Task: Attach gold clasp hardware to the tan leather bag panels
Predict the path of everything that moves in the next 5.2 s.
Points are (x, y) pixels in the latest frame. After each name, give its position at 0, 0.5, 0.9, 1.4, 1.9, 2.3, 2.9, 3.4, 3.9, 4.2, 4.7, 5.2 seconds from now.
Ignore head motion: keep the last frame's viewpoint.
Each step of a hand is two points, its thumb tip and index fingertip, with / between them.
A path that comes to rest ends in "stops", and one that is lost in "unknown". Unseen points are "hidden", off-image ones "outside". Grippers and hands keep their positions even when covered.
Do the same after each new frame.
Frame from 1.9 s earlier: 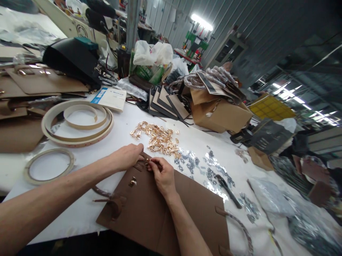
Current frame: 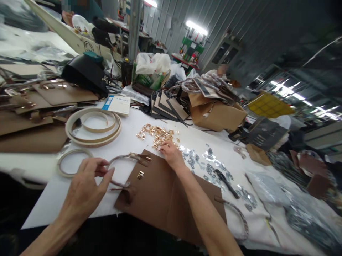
tan leather bag panel with handles: (171, 197) (174, 200) (173, 199) (172, 200) (172, 201) (171, 200) (172, 197) (188, 201) (183, 230) (178, 209) (177, 203) (178, 209)
gold clasp: (160, 148) (136, 194) (134, 196) (133, 197) (133, 198) (132, 197) (133, 195) (137, 200) hidden hidden hidden hidden
silver backing plate: hidden hidden hidden hidden hidden hidden hidden hidden hidden hidden (183, 164) (153, 175)
left hand: (115, 169)/(111, 165) (132, 203)/(131, 200) (129, 220)/(128, 211) (123, 202)/(122, 193) (128, 195)/(128, 193) (127, 195)/(125, 193) (123, 195)/(122, 186) unknown
right hand: (161, 150)/(159, 151) (138, 195)/(139, 192) (137, 199)/(135, 197) (137, 201)/(134, 198) (138, 201)/(134, 198) (136, 200)/(131, 198) (151, 241)/(159, 195) outside/(264, 242) (261, 237)/(248, 219) (206, 186)/(204, 180) (184, 165)/(185, 165) (156, 176)/(150, 175)

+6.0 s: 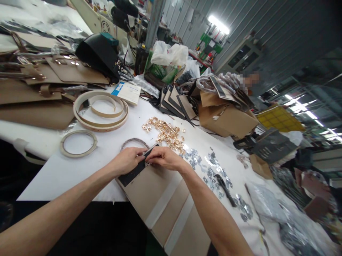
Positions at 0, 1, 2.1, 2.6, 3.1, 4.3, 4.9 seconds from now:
silver backing plate: (146, 162) (144, 155) (142, 165) (142, 165) (142, 165) hidden hidden
silver backing plate: hidden hidden hidden hidden (201, 163) (167, 152) (161, 152)
right hand: (148, 162)/(145, 163) (149, 161)/(146, 164) (199, 159)/(197, 156) (204, 160)/(202, 158) (201, 165)/(201, 165) (168, 153)/(167, 153) (163, 154)/(161, 153)

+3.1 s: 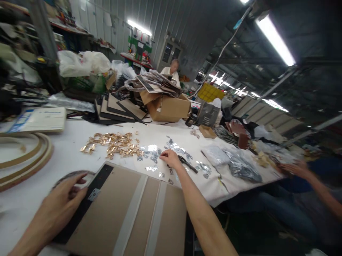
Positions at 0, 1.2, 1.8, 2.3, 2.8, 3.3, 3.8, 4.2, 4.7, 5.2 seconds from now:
tan leather bag panel with handles: hidden (132, 217) (130, 217) (130, 216) (130, 217) (136, 214) (132, 231) (122, 242) (106, 255) (108, 252)
silver backing plate: (94, 195) hidden hidden hidden hidden hidden hidden hidden (85, 198) (81, 199)
silver backing plate: (160, 156) (117, 166) (110, 169) (108, 171) (107, 173) (111, 171) (114, 174) (113, 174) (108, 177) (111, 175)
silver backing plate: hidden hidden hidden hidden hidden hidden (164, 159) (122, 195) (87, 208) (73, 212)
right hand: (160, 158)/(160, 158) (116, 167)/(118, 167) (110, 171)/(112, 171) (108, 173)/(109, 172) (111, 175)/(114, 172) (162, 148)/(162, 151) (163, 159)/(164, 159) (123, 192)/(125, 191) (85, 209)/(90, 208) (70, 215)/(76, 212)

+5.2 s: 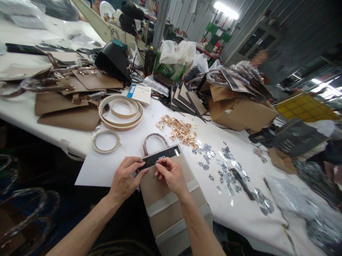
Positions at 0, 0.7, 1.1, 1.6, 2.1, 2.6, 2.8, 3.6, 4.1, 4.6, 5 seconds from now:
tan leather bag panel with handles: (174, 206) (170, 209) (171, 209) (171, 209) (177, 199) (177, 196) (178, 198) (175, 194) stops
silver backing plate: (156, 164) (148, 168) (143, 167) (140, 168) hidden hidden hidden hidden hidden hidden hidden
dark flat metal tool: (243, 184) (243, 184) (243, 184) (243, 184) (243, 184) (243, 184) (243, 180) (204, 157) (193, 158) (193, 156) (187, 147)
left hand: (146, 168)/(145, 165) (147, 171)/(144, 165) (148, 172)/(143, 164) (144, 171)/(143, 164) (157, 170)/(168, 163) (176, 166)/(181, 157) (177, 166)/(182, 157) (177, 166)/(179, 156) (176, 165)/(178, 156) (177, 165)/(178, 157) (176, 165)/(177, 159)
right hand: (156, 165)/(156, 165) (149, 165)/(150, 165) (146, 166)/(145, 166) (146, 165)/(146, 165) (175, 162)/(170, 162) (243, 173)/(238, 173) (247, 175)/(247, 172) (223, 146)/(216, 150) (205, 147)/(199, 157) (198, 142)/(195, 154) (189, 133)/(190, 143)

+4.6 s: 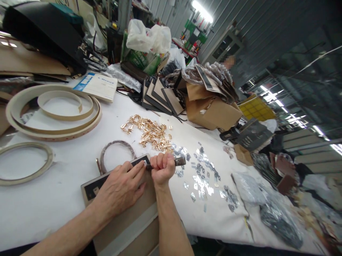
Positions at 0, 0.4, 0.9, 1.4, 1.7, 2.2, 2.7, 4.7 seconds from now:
tan leather bag panel with handles: (139, 223) (139, 223) (139, 223) (141, 223) (137, 233) (137, 235) (132, 242) (132, 242)
dark flat metal tool: (166, 164) (159, 154) (158, 155) (163, 160) (170, 164) (151, 177) (142, 171) (138, 180)
left hand: (143, 182)/(146, 170) (143, 182)/(145, 172) (142, 182)/(144, 171) (139, 183)/(141, 168) (127, 185)/(127, 172) (124, 181)/(128, 172) (123, 181)/(127, 174) (121, 185)/(126, 176)
right hand: (168, 153)/(164, 166) (156, 143)/(158, 154) (152, 140)/(155, 154) (157, 147)/(159, 161) (171, 157)/(169, 168) (146, 170)/(146, 185) (132, 162)/(134, 177) (118, 176)/(123, 191)

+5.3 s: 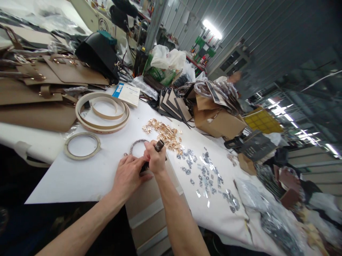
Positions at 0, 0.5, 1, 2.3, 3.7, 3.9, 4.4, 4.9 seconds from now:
tan leather bag panel with handles: (157, 212) (157, 212) (157, 212) (157, 216) (161, 216) (162, 217) (160, 218) (156, 218)
dark flat metal tool: (153, 155) (154, 163) (166, 169) (150, 184) (152, 183) (153, 183) (153, 184) (137, 184)
left hand: (149, 172)/(148, 163) (147, 172)/(149, 166) (149, 175)/(150, 162) (131, 179)/(128, 172) (132, 180)/(130, 175) (132, 180)/(132, 175) (132, 180)/(133, 173) (129, 180)/(133, 174)
right hand: (146, 141)/(151, 153) (149, 152)/(153, 164) (161, 158)/(163, 170) (155, 174)/(152, 187) (158, 171)/(155, 185) (159, 171)/(155, 185) (159, 173)/(155, 187) (132, 176)/(132, 190)

